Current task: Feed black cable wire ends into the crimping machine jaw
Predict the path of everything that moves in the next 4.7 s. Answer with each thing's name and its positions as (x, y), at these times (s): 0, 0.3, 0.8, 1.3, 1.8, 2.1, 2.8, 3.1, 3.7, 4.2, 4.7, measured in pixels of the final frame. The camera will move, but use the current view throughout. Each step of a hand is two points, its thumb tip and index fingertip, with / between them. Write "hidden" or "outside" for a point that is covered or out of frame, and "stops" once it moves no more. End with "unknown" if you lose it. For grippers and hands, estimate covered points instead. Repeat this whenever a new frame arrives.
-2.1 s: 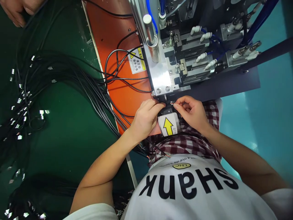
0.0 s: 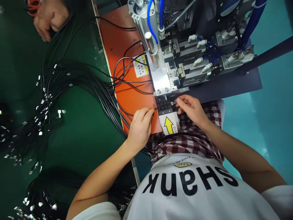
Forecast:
black cable with stripped wire ends: (129, 114) (129, 113) (123, 96) (136, 99) stops
black cable with stripped wire ends: hidden hidden hidden hidden (133, 131) (130, 134) (128, 120) (127, 118) (132, 116) (127, 118) (128, 120)
left hand: (152, 118)/(157, 109) (146, 124)/(152, 111) (144, 107)/(148, 96) (118, 89)/(120, 88) (128, 132)/(131, 132) (127, 133)/(131, 131) (165, 133)/(166, 127) (167, 126)/(171, 123) (169, 125)/(171, 121) (164, 124)/(169, 122) (165, 123)/(164, 123)
right hand: (176, 100)/(176, 102) (171, 101)/(174, 105) (192, 102)/(186, 106) (197, 112)/(193, 113) (192, 117)/(190, 117) (176, 139)/(172, 135) (173, 131)/(173, 126) (177, 126)/(176, 116) (176, 122)/(178, 126) (173, 120)/(173, 120) (171, 122)/(167, 120)

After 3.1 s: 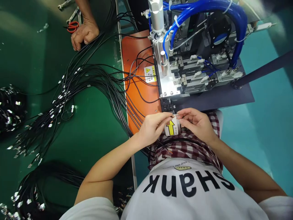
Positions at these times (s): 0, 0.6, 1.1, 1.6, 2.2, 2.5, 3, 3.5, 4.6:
right hand: (179, 122)/(178, 114) (178, 119)/(179, 123) (176, 115)/(176, 117) (174, 118)/(171, 117) (172, 117)/(174, 119) (171, 120)/(172, 123) (172, 119)/(173, 122) (173, 119)/(174, 122) (171, 119)/(171, 117)

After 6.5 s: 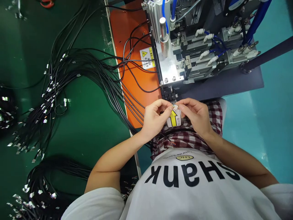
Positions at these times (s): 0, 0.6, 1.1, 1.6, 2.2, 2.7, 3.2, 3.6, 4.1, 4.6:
black cable with stripped wire ends: (138, 103) (139, 103) (140, 98) (140, 95) stops
left hand: (176, 106)/(173, 110) (176, 107)/(173, 110) (169, 102)/(172, 99) (168, 97)/(173, 95) stops
right hand: (179, 106)/(176, 106) (177, 107)/(177, 109) (181, 96)/(182, 99) (178, 92)/(180, 95) (179, 92)/(180, 95) (179, 92)/(181, 95) (180, 93)/(181, 95) (179, 92)/(180, 95) (182, 93)/(181, 94) (178, 92)/(180, 94)

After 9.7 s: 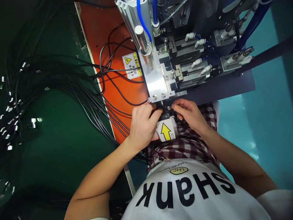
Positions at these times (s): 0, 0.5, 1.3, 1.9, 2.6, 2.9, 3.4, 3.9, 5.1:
left hand: (158, 115)/(162, 111) (156, 117)/(161, 112) (156, 117)/(161, 112) (155, 117)/(160, 112) (156, 117)/(161, 112) (155, 117)/(161, 112) (156, 116)/(162, 112) (155, 116)/(162, 111) (140, 127)/(148, 115)

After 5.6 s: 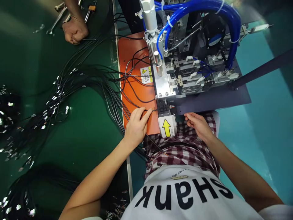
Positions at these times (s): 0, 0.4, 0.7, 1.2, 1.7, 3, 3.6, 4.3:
black cable with stripped wire ends: (136, 106) (140, 100) stops
black cable with stripped wire ends: hidden (143, 130) (143, 130) (142, 128) (144, 129) (132, 124) stops
left hand: (146, 119)/(152, 109) (138, 116)/(145, 110) (128, 127)/(134, 123) (125, 127)/(125, 127) (141, 166)/(147, 160) (164, 128)/(167, 126) (161, 126)/(164, 124) (167, 130)/(166, 124)
right hand: (186, 114)/(184, 116) (191, 121)/(190, 121) (188, 128)/(187, 128) (157, 153)/(156, 147) (164, 151)/(161, 142) (174, 125)/(176, 126) (162, 127)/(166, 126) (163, 125)/(167, 126)

